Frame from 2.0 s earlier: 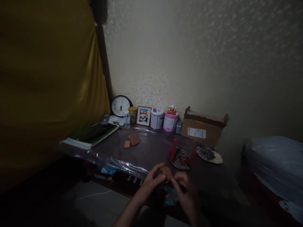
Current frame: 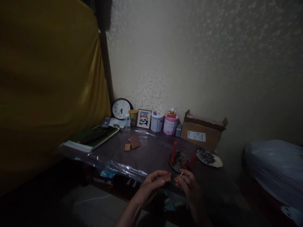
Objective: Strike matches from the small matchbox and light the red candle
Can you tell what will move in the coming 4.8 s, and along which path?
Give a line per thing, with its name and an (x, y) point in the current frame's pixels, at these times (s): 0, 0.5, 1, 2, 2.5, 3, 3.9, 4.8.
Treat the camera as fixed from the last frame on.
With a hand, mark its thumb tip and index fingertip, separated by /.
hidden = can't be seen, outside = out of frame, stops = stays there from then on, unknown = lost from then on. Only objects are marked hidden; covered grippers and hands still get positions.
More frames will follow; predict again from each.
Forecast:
small brown matchbox: (167, 177) (166, 176) (168, 178) (167, 176) (167, 176) (167, 176) (166, 175) (162, 171)
wooden matchstick: (181, 175) (179, 177) (176, 177) hidden hidden hidden hidden (169, 170)
left hand: (164, 181)/(166, 174) (163, 180)/(165, 173) (165, 181)/(165, 176) (164, 179)/(165, 174) (163, 179)/(164, 173) (163, 179)/(164, 173) (162, 177)/(164, 172) (159, 172)/(160, 169)
right hand: (179, 175)/(179, 172) (182, 174)/(182, 173) (181, 176)/(179, 177) (177, 179)/(175, 178) (177, 179)/(175, 177) (176, 179)/(174, 177) (175, 179)/(172, 177) (174, 174)/(172, 172)

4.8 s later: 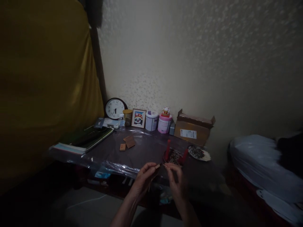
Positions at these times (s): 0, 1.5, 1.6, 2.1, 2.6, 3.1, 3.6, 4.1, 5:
small brown matchbox: (157, 167) (150, 165) (150, 165) (150, 164) stops
wooden matchstick: (163, 165) (181, 153) (181, 152) (181, 153) (181, 152) (182, 152) (181, 151) (179, 146) (173, 140)
left hand: (154, 168)/(155, 165) (146, 162)/(148, 161) stops
right hand: (168, 169)/(166, 167) (185, 157)/(183, 157) (186, 155)/(184, 155) (186, 155)/(184, 156) (186, 155)/(185, 155) (187, 154)/(185, 154) (186, 154)/(186, 154) (183, 149)/(183, 149) (178, 142)/(177, 143)

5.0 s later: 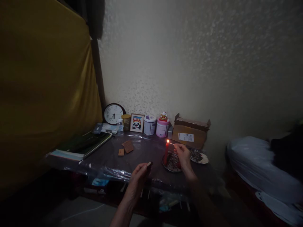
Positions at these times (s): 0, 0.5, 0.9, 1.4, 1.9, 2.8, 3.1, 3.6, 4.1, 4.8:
wooden matchstick: (171, 144) (170, 144) (170, 144) (171, 143) (174, 142) (196, 168) (178, 167) (178, 174) (205, 165) (195, 172)
right hand: (175, 145)/(175, 146) (174, 145)/(174, 146) (174, 145)/(174, 146) (175, 145)/(175, 146) (180, 143)/(179, 145) (191, 162)/(191, 170) (184, 165)/(184, 170) (183, 171)/(185, 174) (209, 167)/(211, 167) (201, 169)/(201, 173)

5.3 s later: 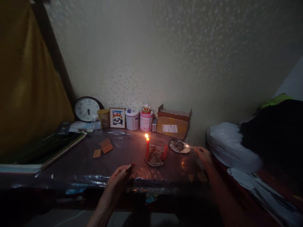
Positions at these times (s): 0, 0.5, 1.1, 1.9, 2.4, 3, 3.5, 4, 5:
small brown matchbox: (129, 168) (132, 169) (132, 171) (134, 171) (136, 174) (137, 179) (140, 181) stops
left hand: (126, 168)/(129, 167) (128, 169)/(131, 168) (129, 170)/(133, 169) (130, 171)/(132, 171) (131, 175)/(134, 175) (137, 182)/(137, 180) (139, 184)/(139, 181) (139, 185)/(139, 180) (133, 179)/(135, 179)
right hand: (194, 147)/(194, 150) (192, 147)/(192, 148) (191, 144)/(191, 146) (189, 142)/(189, 144) (182, 152)/(180, 152) (141, 180)/(140, 180) (143, 180)/(142, 176) (143, 182)/(142, 178) (144, 184)/(142, 178)

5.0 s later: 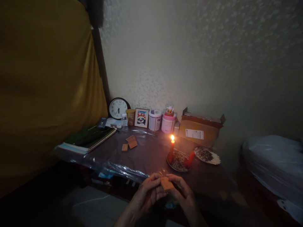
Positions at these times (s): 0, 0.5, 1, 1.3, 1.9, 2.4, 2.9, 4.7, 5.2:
left hand: (160, 179)/(162, 180) (160, 180)/(161, 179) (160, 179)/(155, 180) stops

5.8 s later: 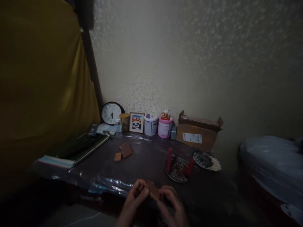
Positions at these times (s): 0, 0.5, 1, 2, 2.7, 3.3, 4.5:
small brown matchbox: (153, 191) (155, 192) (156, 192) (157, 197) (156, 195) (157, 194) (158, 192)
left hand: (148, 189)/(147, 190) (150, 191)/(149, 190) (149, 191)/(148, 186) (159, 206)/(157, 187) (157, 202)/(156, 183) (153, 194)/(152, 182) (155, 193)/(157, 182)
right hand: (159, 201)/(159, 195) (163, 202)/(162, 196) (165, 203)/(165, 198) (170, 200)/(168, 203) (172, 201)/(173, 205) (169, 199)/(171, 202) (166, 201)/(169, 203)

